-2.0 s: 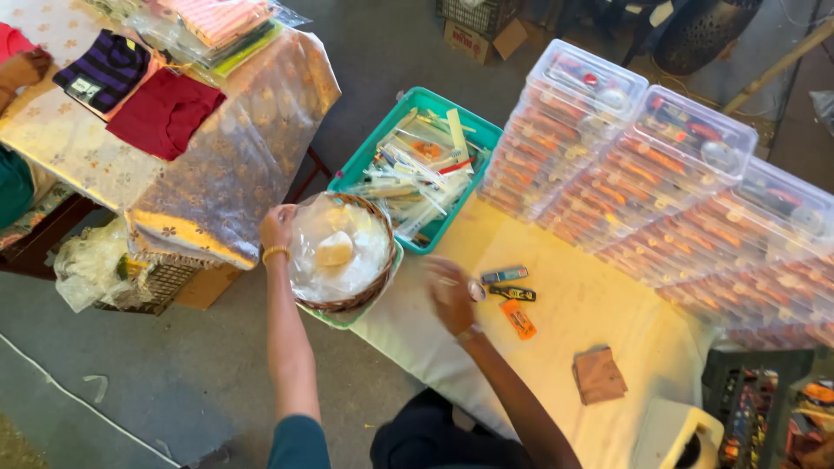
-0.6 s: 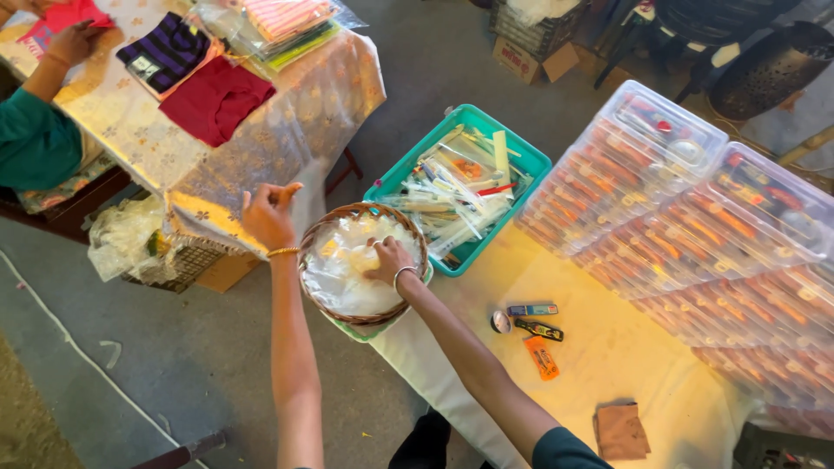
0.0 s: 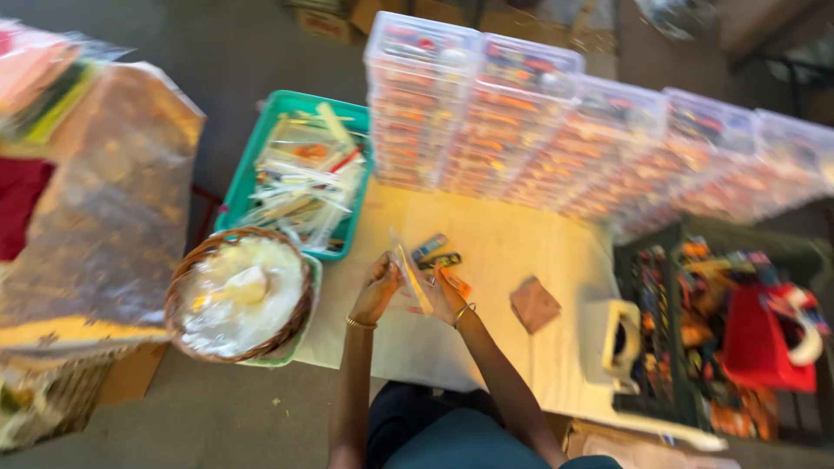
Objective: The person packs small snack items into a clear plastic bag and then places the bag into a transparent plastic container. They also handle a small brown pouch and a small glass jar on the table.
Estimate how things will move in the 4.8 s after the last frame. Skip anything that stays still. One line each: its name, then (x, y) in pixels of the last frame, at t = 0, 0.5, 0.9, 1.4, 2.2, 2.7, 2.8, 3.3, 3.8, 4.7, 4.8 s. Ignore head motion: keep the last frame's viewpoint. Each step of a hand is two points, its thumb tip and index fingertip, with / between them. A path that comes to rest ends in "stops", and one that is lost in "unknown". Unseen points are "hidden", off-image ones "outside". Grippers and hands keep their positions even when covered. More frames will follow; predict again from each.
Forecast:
clear plastic bag: (410, 274) (474, 292) (470, 295) (466, 295) (464, 284) (466, 284) (465, 283) (455, 285) (460, 288) stops
left hand: (394, 264)/(398, 266) (442, 292)/(439, 294) (440, 276)/(441, 274) (458, 293)/(455, 290) (428, 263)/(434, 265) (429, 264)/(434, 266) (430, 263)/(435, 264) (422, 261)/(431, 258) (441, 271)/(439, 256) (446, 272)/(451, 258) (448, 271)/(443, 254)
right hand: (429, 264)/(410, 268) (511, 295)/(515, 289) (502, 297)/(508, 292) (473, 292)/(495, 272) (491, 295)/(501, 292) (500, 294)/(505, 297) (502, 296)/(507, 296) (496, 291)/(481, 284) (485, 302)/(473, 290) (488, 293)/(454, 290) (497, 292)/(459, 284)

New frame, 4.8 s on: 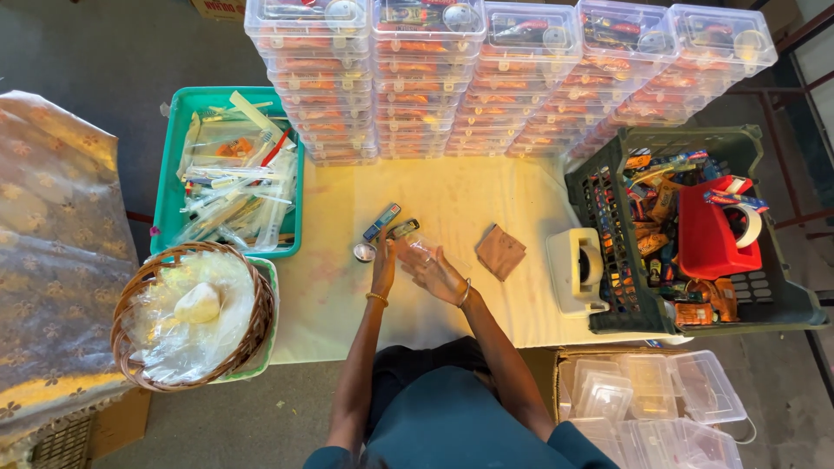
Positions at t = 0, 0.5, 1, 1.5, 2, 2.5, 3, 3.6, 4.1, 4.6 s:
clear plastic bag: (410, 254) (407, 254) (333, 256) (338, 257) (368, 239) (372, 241) (387, 238) (392, 241) (397, 243) (399, 245)
blue and red snack bar: (382, 221) (382, 221) (382, 221) (394, 238) (440, 232) (413, 247) (405, 237) (412, 238) (406, 241) (410, 249)
left hand: (390, 239)/(383, 223) (401, 260)/(418, 241) (326, 256)/(324, 239) (326, 257)/(327, 244) (349, 234)/(362, 230) (357, 233)/(375, 217) (377, 235)/(386, 214) (381, 235)/(393, 218) (390, 242)/(400, 221) (347, 242)/(376, 231)
right hand: (441, 245)/(405, 248) (405, 282)/(398, 259) (406, 255)/(400, 244) (395, 255)/(388, 245) (448, 241)/(461, 228) (424, 256)/(432, 240) (431, 246)/(449, 235) (429, 251)/(438, 238) (422, 260)/(429, 236) (430, 256)/(434, 241)

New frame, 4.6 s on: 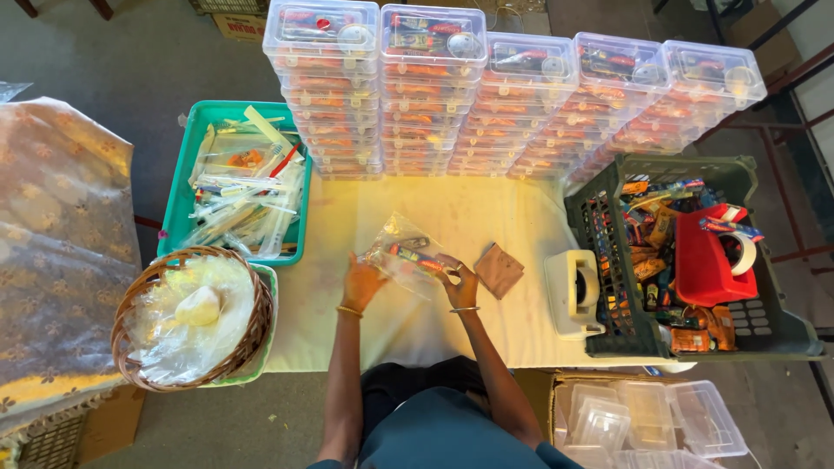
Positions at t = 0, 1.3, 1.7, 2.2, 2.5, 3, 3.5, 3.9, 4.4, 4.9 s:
clear plastic bag: (405, 257) (417, 279) (417, 278) (416, 286) (409, 284) (368, 255) (404, 263) (410, 271) (419, 274) (417, 274)
blue and red snack bar: (417, 258) (420, 265) (419, 265) (416, 267) (412, 267) (350, 251) (384, 250) (396, 252) (410, 256) (410, 257)
black and yellow snack bar: (410, 244) (410, 244) (410, 244) (410, 244) (410, 244) (401, 245) (465, 245) (465, 252) (427, 269) (419, 269)
left hand: (353, 253)/(382, 242) (400, 265)/(399, 259) (406, 269)/(399, 261) (399, 265)/(395, 258) (398, 270)/(395, 264) (344, 267)/(346, 262) (374, 262)/(377, 258) (386, 261)/(388, 259) (397, 262)/(398, 262) (397, 263)/(398, 262)
right hand: (435, 269)/(440, 254) (431, 279)/(439, 260) (431, 276)/(440, 262) (432, 280)/(437, 263) (431, 277)/(441, 262) (408, 247)/(404, 233) (471, 249)/(478, 250) (468, 251)/(473, 249) (453, 255)/(447, 256) (456, 256)/(447, 257)

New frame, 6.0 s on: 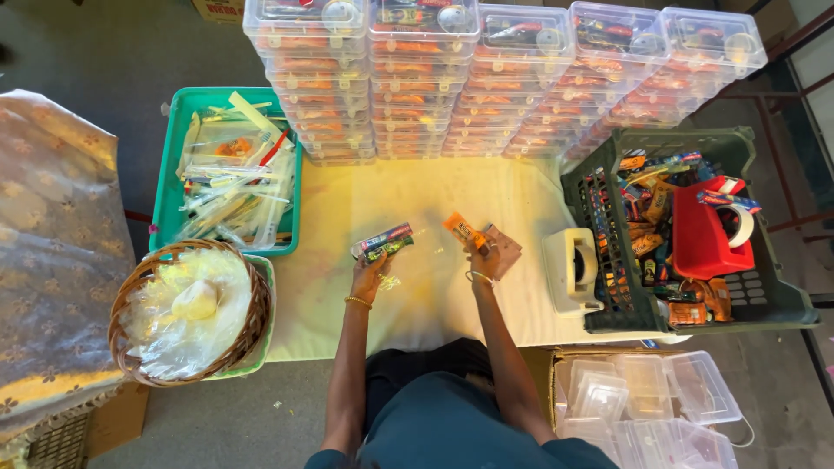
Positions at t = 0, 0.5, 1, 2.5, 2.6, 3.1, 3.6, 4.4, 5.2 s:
clear plastic bag: (395, 254) (400, 254) (414, 256) (413, 249) (420, 257) (428, 252) (424, 252) stops
blue and red snack bar: (384, 237) (394, 236) (405, 236) (411, 235) (419, 242) (446, 249) stops
black and yellow snack bar: (390, 248) (398, 248) (406, 248) (410, 247) (417, 253) (433, 248) stops
orange snack packet: (467, 233) (443, 251) (422, 264) (407, 263) (413, 268) (419, 258) (417, 258) (415, 257) (414, 249)
left hand: (382, 252)/(377, 244) (390, 252)/(385, 243) (397, 254)/(394, 247) (398, 258)/(403, 251) (402, 259)/(406, 256) (383, 249)/(402, 245) (412, 247)/(411, 242) (405, 246)/(405, 240) (388, 225)/(387, 235)
right hand: (470, 236)/(476, 234) (460, 237)/(460, 235) (445, 255)/(440, 250) (461, 253)/(480, 227) (444, 268)/(463, 223) (437, 261)/(441, 246) (445, 256)/(452, 239) (453, 246)/(452, 245) (454, 248)/(452, 248)

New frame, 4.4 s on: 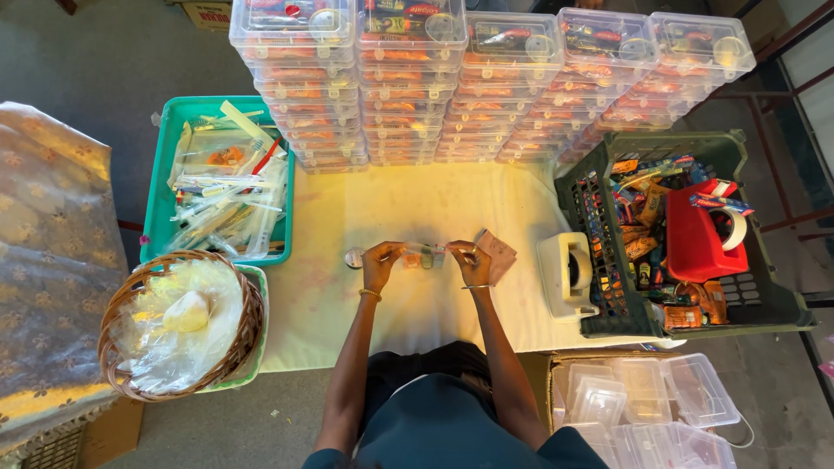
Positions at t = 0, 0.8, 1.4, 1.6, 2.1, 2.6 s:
left hand: (402, 249)/(402, 243) (385, 228)/(384, 238) (396, 241)/(394, 233) (396, 246)/(395, 234) (394, 244)/(393, 238) (391, 241)/(393, 236)

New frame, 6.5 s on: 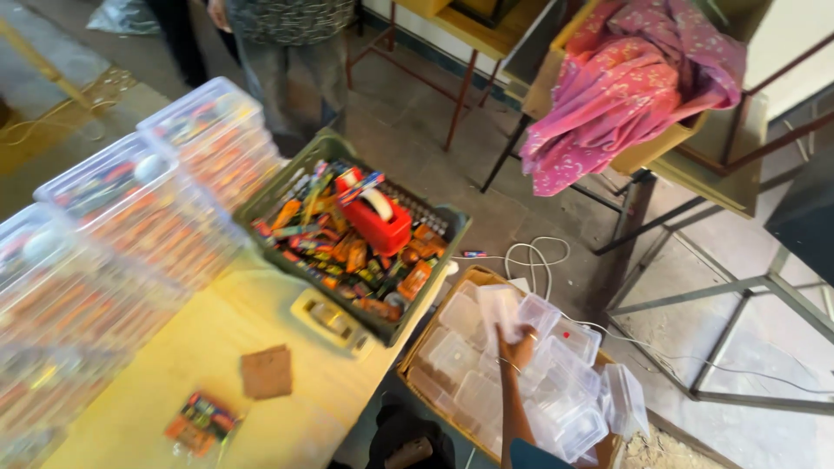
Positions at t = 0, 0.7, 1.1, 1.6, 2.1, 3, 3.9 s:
clear plastic bag: (202, 425) (202, 425) (202, 425) (202, 425) (202, 425) (426, 359) (386, 360)
blue and red snack bar: (215, 410) (215, 410) (215, 410) (215, 410) (215, 410) (439, 350) (387, 340)
black and yellow snack bar: (205, 421) (205, 421) (205, 421) (205, 421) (205, 421) (428, 359) (385, 356)
orange snack packet: (190, 436) (190, 436) (190, 436) (190, 436) (190, 436) (414, 369) (380, 374)
transparent plastic container: (502, 310) (348, 395) (349, 402) (358, 393) (321, 388) (351, 360) (369, 346)
right hand: (500, 321)/(525, 323) (369, 392)/(367, 375) (354, 441)/(365, 395) (420, 371)/(410, 379) (413, 373)/(408, 383) (445, 357)/(447, 362) (419, 342)/(417, 346)

